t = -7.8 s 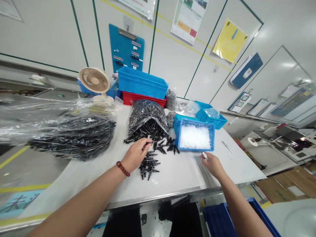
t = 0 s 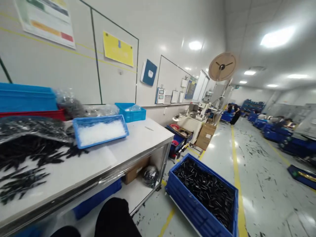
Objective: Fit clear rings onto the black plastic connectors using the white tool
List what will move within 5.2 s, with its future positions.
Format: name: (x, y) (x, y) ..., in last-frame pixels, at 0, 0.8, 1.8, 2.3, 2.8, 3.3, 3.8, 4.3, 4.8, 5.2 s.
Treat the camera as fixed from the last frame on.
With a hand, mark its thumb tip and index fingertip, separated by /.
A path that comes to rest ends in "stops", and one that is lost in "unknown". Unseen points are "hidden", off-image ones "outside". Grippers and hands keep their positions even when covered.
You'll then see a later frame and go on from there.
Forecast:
white ring-fitting tool: hidden hidden hidden hidden (127, 151) (70, 150) (64, 156) (56, 150) (61, 156) (59, 161)
black plastic connector: hidden hidden hidden hidden hidden hidden outside (1, 156) (32, 158) (40, 163)

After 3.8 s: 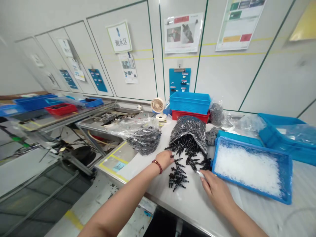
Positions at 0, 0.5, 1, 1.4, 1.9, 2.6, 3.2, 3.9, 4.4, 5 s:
white ring-fitting tool: (199, 174) (197, 163) (197, 169) (195, 172) (195, 171) (197, 173) (200, 169) (200, 169) (199, 165) (196, 169)
black plastic connector: (172, 156) (178, 148) (186, 162) (187, 167) (187, 166) (188, 167) hidden hidden hidden hidden
black plastic connector: hidden hidden hidden hidden hidden hidden (170, 148) (176, 154) (180, 150) (184, 162)
left hand: (172, 159)/(171, 159) (182, 147)/(185, 148) (187, 163)/(188, 163) (189, 168)/(190, 169) (189, 166)/(191, 167) (189, 167)/(192, 168) (174, 147)/(170, 149) (176, 156)/(177, 157) (179, 150)/(182, 150) (185, 162)/(187, 164)
right hand: (203, 177)/(198, 173) (196, 161)/(196, 166) (198, 170)/(199, 175) (196, 173)/(198, 177) (196, 173)/(196, 177) (194, 171)/(200, 178) (196, 167)/(201, 174) (197, 168)/(200, 174) (200, 166)/(196, 165) (199, 172)/(199, 177)

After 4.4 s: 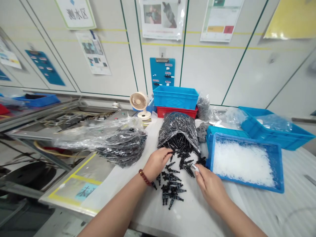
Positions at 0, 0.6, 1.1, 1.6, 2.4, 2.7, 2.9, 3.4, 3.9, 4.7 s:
white ring-fitting tool: (196, 169) (192, 173) (191, 180) (190, 177) (192, 181) (195, 179) (197, 175) (192, 169) (192, 170) (191, 173)
black plastic connector: (171, 153) (179, 168) (182, 175) (180, 173) (182, 176) (181, 173) (172, 170) hidden hidden hidden
black plastic connector: hidden hidden hidden hidden hidden hidden hidden hidden (173, 158) (177, 164)
left hand: (171, 154)/(174, 153) (180, 169)/(182, 170) (185, 178)/(186, 179) (183, 173)/(186, 174) (183, 178)/(186, 178) (178, 174)/(182, 174) (176, 170)/(175, 176) (174, 164)/(171, 163) (171, 159)/(171, 159) (181, 166)/(177, 164)
right hand: (197, 171)/(192, 168) (196, 176)/(196, 182) (191, 179)/(194, 186) (192, 179)/(191, 184) (189, 180)/(196, 187) (192, 178)/(198, 185) (194, 175)/(197, 182) (195, 172)/(190, 167) (194, 174)/(189, 168) (194, 176)/(195, 183)

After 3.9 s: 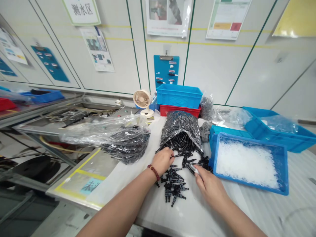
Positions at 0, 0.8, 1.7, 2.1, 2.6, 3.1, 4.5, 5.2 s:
white ring-fitting tool: (194, 169) (193, 172) (192, 179) (192, 177) (192, 175) (192, 176) (197, 175) (201, 177)
black plastic connector: (175, 156) (180, 162) (183, 174) (183, 173) (183, 170) (183, 170) (184, 167) (186, 171)
left hand: (173, 157)/(173, 157) (184, 164)/(180, 163) (187, 178)/(188, 176) (185, 175)/(189, 174) (186, 171)/(186, 172) (186, 172)/(186, 173) (188, 167)/(188, 168) (190, 173)/(188, 172)
right hand: (197, 173)/(191, 166) (196, 175)/(197, 182) (193, 180)/(195, 186) (194, 178)/(194, 183) (195, 177)/(194, 183) (194, 177)/(195, 184) (191, 175)/(198, 183) (195, 176)/(194, 178)

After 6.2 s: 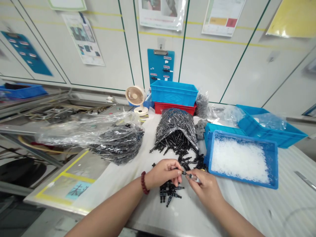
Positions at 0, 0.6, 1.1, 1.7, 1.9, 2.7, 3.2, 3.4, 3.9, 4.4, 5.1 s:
white ring-fitting tool: (194, 178) (190, 186) (196, 178) (199, 175) (199, 175) (201, 175) (204, 176) (204, 176) (230, 181) (239, 154) (195, 171)
black plastic connector: (182, 172) (181, 174) (183, 174) (185, 175) (185, 174) (181, 169) (178, 166) (178, 166) (175, 167) (175, 167) (178, 166)
left hand: (184, 172)/(181, 172) (185, 175)/(180, 176) (185, 174)/(183, 174) (185, 173)/(183, 174) (184, 173)/(182, 173) (182, 170)/(180, 170) (182, 167)/(179, 166) stops
right hand: (191, 176)/(186, 176) (191, 178)/(188, 183) (190, 178)/(186, 178) (192, 177)/(188, 176) (191, 176)/(188, 175) (193, 177)/(194, 179) (194, 175)/(195, 180) (194, 175)/(195, 179) (216, 171)/(215, 174) (232, 155)/(234, 151) (196, 174)/(190, 175)

